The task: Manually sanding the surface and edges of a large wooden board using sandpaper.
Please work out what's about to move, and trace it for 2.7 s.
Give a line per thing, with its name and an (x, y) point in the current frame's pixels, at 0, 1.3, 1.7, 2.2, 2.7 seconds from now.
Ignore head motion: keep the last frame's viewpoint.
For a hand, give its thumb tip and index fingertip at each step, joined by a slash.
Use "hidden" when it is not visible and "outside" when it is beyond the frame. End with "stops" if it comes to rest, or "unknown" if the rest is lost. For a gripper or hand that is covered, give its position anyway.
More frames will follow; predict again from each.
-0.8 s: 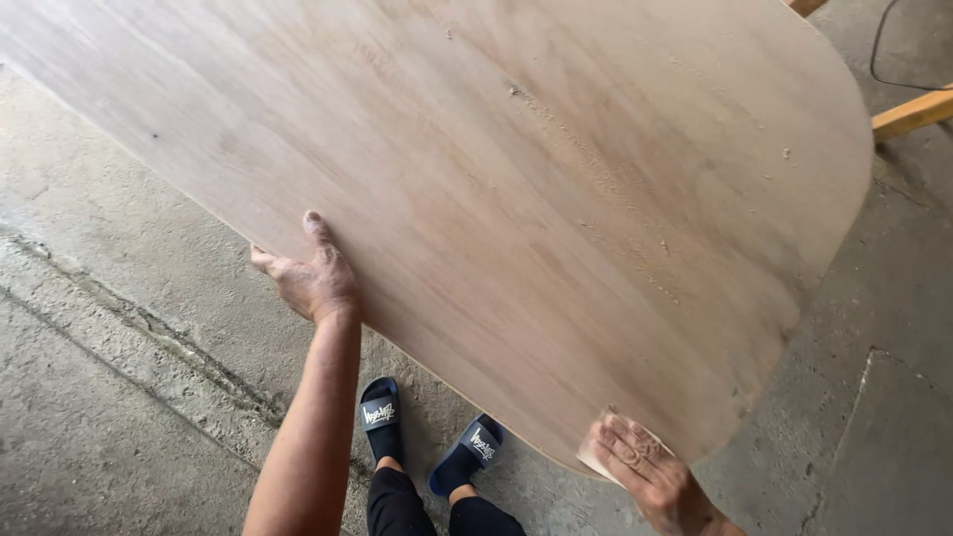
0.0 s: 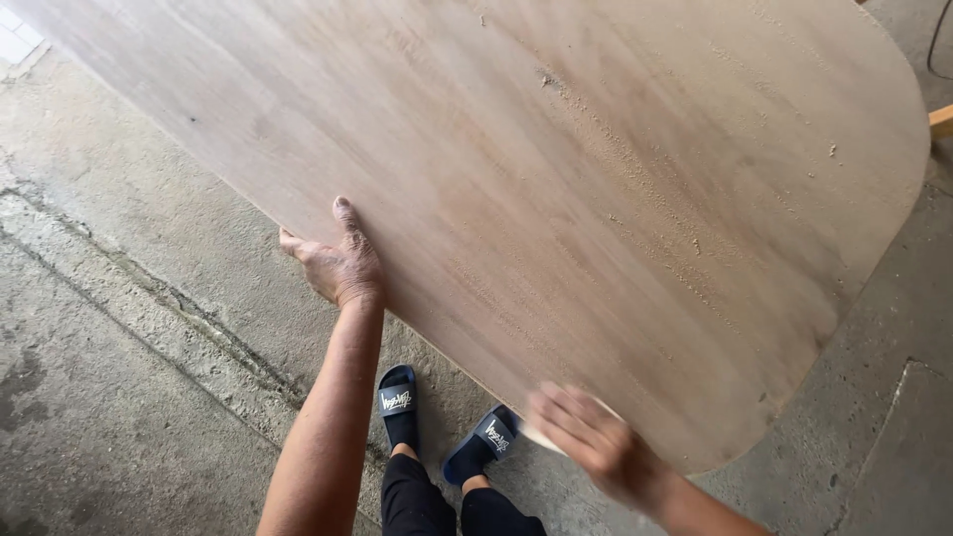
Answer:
folded pale piece of sandpaper: (567, 421) (593, 434) (556, 405) (441, 297) hidden
left hand: (344, 197)/(276, 227) (353, 203)/(287, 228) (358, 208)/(297, 237) (352, 209)/(294, 234) (350, 215)/(288, 246)
right hand: (566, 426)/(540, 412) (594, 441)/(568, 424) (561, 413)/(531, 388) (444, 320)/(423, 294) (547, 348)/(516, 332)

